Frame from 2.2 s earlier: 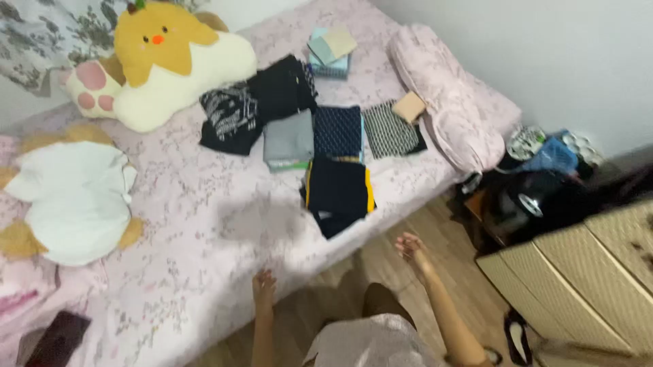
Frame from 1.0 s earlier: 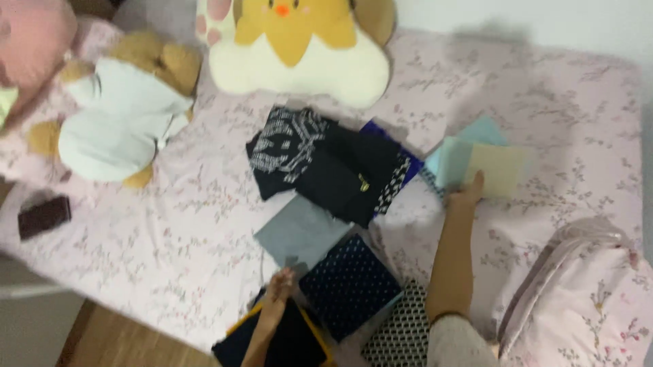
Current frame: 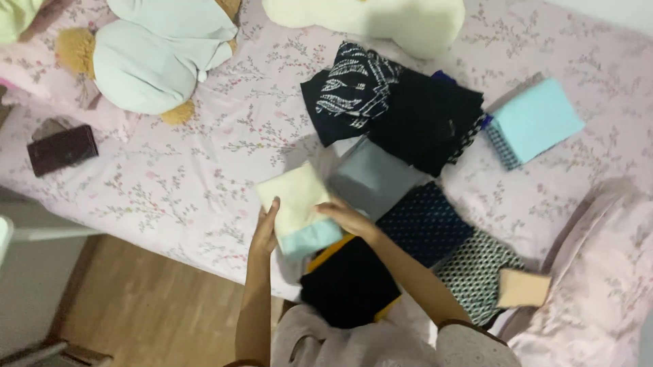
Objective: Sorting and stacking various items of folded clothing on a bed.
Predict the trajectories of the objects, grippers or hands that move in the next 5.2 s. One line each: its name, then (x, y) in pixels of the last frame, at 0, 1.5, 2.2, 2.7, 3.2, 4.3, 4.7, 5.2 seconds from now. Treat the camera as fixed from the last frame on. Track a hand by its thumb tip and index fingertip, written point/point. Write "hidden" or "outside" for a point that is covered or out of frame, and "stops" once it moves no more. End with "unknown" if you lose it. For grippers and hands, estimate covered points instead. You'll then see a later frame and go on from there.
cream and mint folded cloth: (300, 209) (249, 220) stops
grey folded cloth: (373, 178) (368, 186) (368, 193) (386, 190) (527, 187) (476, 188) (416, 170) (238, 130)
light blue cartoon-print cloth: hidden (351, 208) (349, 215) (405, 201) (460, 186) (436, 195) (474, 200) (474, 200)
small beige folded cloth: hidden hidden hidden hidden (304, 185) (285, 189) stops
left hand: (273, 201)/(283, 194) (333, 197)/(323, 191) (338, 199)/(336, 191) (344, 212)/(346, 209) (299, 196)/(277, 183) (373, 221)/(366, 202) (325, 195)/(334, 191) (227, 154)/(216, 139)
right hand: (321, 208)/(322, 203) (384, 189)/(380, 193) (384, 203)/(380, 212) (390, 211)/(393, 213) (520, 219)/(516, 214) (479, 198)/(480, 200) (431, 197)/(435, 191) (271, 149)/(283, 130)

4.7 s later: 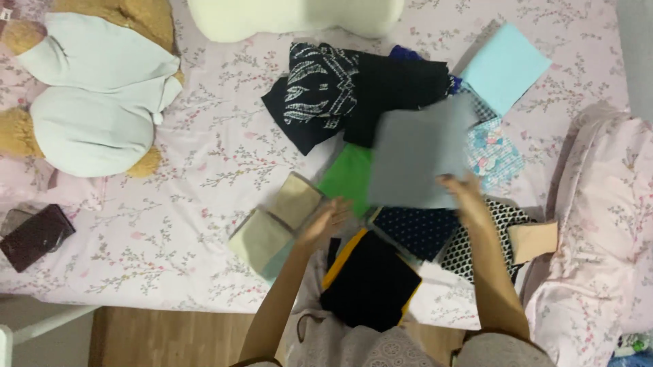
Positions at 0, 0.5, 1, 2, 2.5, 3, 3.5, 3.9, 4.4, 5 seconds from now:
grey folded cloth: (420, 156) (222, 164) (213, 176) (213, 176) hidden hidden hidden hidden hidden hidden
bright green folded cloth: (348, 178) (348, 178) (352, 189) (439, 247) (394, 227) (355, 197) stops
grey folded cloth: hidden hidden hidden (280, 187) (214, 183) (231, 180) stops
black garment with yellow trim: (370, 278) (370, 278) (370, 278) (370, 278) (370, 278) (370, 278) (370, 278) (370, 297) (404, 305) (497, 260)
grey folded cloth: hidden hidden hidden hidden hidden hidden hidden hidden (357, 277) (378, 293)
left hand: (334, 205)/(340, 196) (218, 194)/(198, 179) (293, 189)/(292, 174) (261, 206)/(264, 202) (210, 210)/(200, 195) (231, 213)/(209, 190) (304, 271)/(301, 239) (345, 302)/(334, 277) (397, 318)/(386, 272) (363, 276)/(347, 260)
right hand: (445, 180)/(445, 171) (266, 177)/(270, 152) (360, 203)/(374, 209) (447, 260)/(449, 253) (390, 234)/(397, 226) (363, 225)/(375, 210) (384, 302)/(411, 295) (391, 319)/(402, 324) (427, 332)/(409, 320) (495, 285)/(493, 277)

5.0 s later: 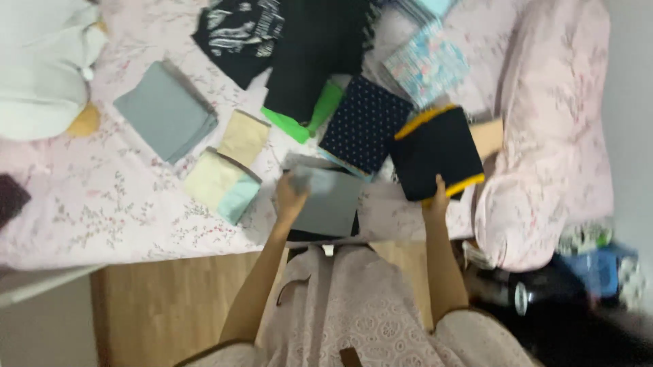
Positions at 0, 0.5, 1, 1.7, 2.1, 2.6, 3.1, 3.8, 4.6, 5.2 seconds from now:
cream and mint folded cloth: (222, 187) (222, 187) (222, 187) (222, 187) (222, 187) (222, 187) (222, 187) (227, 188) (223, 220) (217, 216)
black garment with yellow trim: (438, 153) (449, 163) stops
grey folded cloth: (326, 201) (342, 182) (325, 192) (150, 99) (158, 109) (171, 117) stops
small black folded cloth: (295, 98) (295, 98) (295, 98) (295, 98) (295, 98) (295, 98) (295, 98) (295, 98) (295, 98) (306, 110)
dark square folded garment: (321, 233) (321, 233) (321, 233) (321, 233) (321, 233) (321, 233) (320, 205) (324, 203) (330, 213) (330, 213)
left hand: (308, 186)/(292, 173) (321, 190)/(308, 182) (293, 201)/(297, 188) (100, 101)/(120, 96) (136, 124)/(123, 116) (176, 123)/(150, 83) (186, 127)/(161, 91) (216, 182)/(213, 175) (198, 211)/(176, 200) (287, 126)/(271, 114)
right hand: (437, 178)/(438, 173) (367, 198)/(364, 208) (348, 201)/(356, 198) (174, 129)/(189, 131) (182, 117)/(198, 115) (260, 166)/(257, 164) (324, 209)/(350, 213) (326, 214)/(347, 219) (288, 159)/(291, 152) (330, 48)/(339, 31)

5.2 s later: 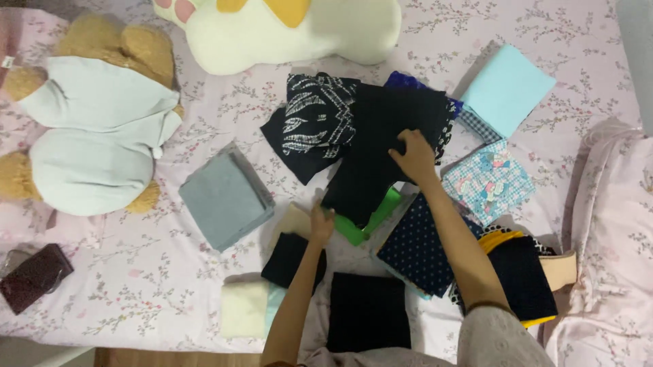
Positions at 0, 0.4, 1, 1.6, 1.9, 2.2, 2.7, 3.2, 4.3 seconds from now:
small black folded cloth: (354, 196) (361, 180) (321, 202) (199, 262) (204, 249) stops
large black folded garment: (398, 131) (398, 131) (398, 131) (398, 131) (398, 131) (390, 129) (391, 130) (390, 133) (521, 139)
black cloth with white flower print: (446, 133) (446, 133) (446, 133) (446, 133) (446, 133) (446, 133) (446, 133) (446, 133) (383, 123)
left hand: (333, 208)/(318, 196) (319, 178)/(330, 186) (300, 210)/(294, 201) (205, 284)/(201, 286) (199, 286)/(178, 300) (270, 233)/(252, 232) (365, 206)/(359, 193) (383, 199)/(380, 192) (369, 134)/(353, 129)
right hand: (390, 151)/(400, 138) (352, 210)/(353, 201) (376, 179)/(386, 166) (361, 233)/(363, 221) (386, 221)/(390, 208) (408, 173)/(424, 167) (412, 155)/(416, 165) (414, 135)/(416, 130) (507, 193)/(498, 196)

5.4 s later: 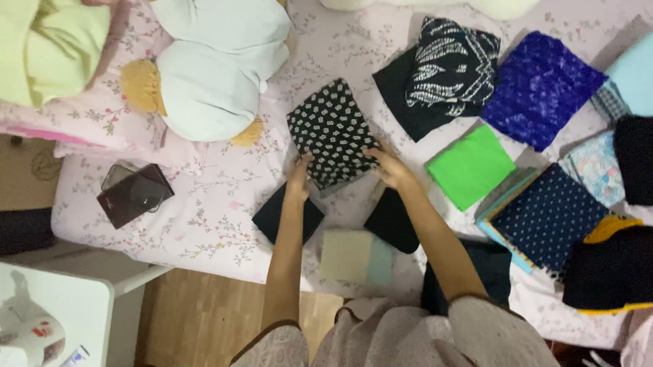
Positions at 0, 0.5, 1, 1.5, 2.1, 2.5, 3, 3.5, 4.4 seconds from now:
black cloth with white flower print: (332, 134) (337, 128) (342, 129) (359, 134) stops
navy dotted folded cloth: (548, 218) (548, 218) (548, 218) (548, 218) (548, 218) (576, 203) (580, 201) (597, 207) (535, 284)
tan patterned folded cloth: hidden hidden hidden hidden hidden hidden hidden (510, 232) (460, 233)
left hand: (310, 156)/(308, 156) (323, 151)/(315, 149) (320, 152)/(306, 150) (328, 171)/(310, 170) (471, 196)/(467, 190) (476, 192)/(468, 193) (484, 192)/(480, 196) (506, 204)/(489, 183) (481, 280)/(469, 255)
right hand: (367, 153)/(370, 133) (366, 154)/(380, 145) (437, 197)/(442, 192) (524, 254)/(512, 248) (519, 249)/(519, 246) (539, 231)/(534, 234) (539, 228)/(529, 235) (552, 224)/(536, 225) (501, 290)/(518, 279)

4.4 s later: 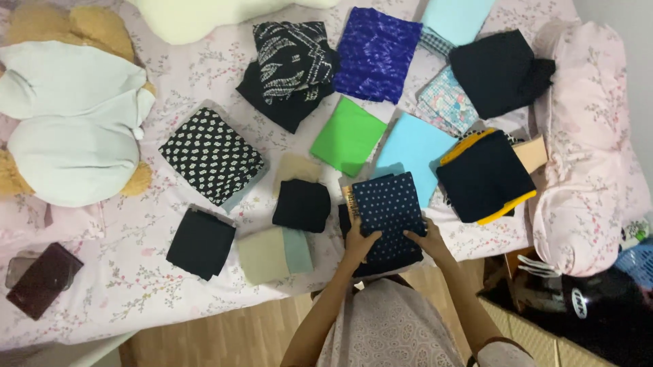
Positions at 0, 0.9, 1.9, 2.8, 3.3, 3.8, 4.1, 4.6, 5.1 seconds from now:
black garment with yellow trim: (486, 175) (486, 175) (486, 175) (465, 167) (475, 159) (464, 117) (443, 68) (411, 124) (411, 124)
tan patterned folded cloth: (349, 199) (384, 176) stops
left hand: (380, 232)/(367, 214) (340, 221)/(342, 219) (325, 208)/(327, 204) (349, 221)/(334, 200) (352, 217)/(336, 199) (353, 217)/(337, 198) (354, 217)/(338, 197) (351, 222)/(333, 204) (353, 223)/(337, 205)
right hand: (403, 232)/(420, 217) (410, 228)/(410, 226) (404, 211)/(403, 206) (469, 194)/(463, 195) (493, 166)/(486, 165) (488, 121)/(486, 116) (469, 84)/(461, 79) (445, 147)/(448, 146) (473, 185)/(467, 184)

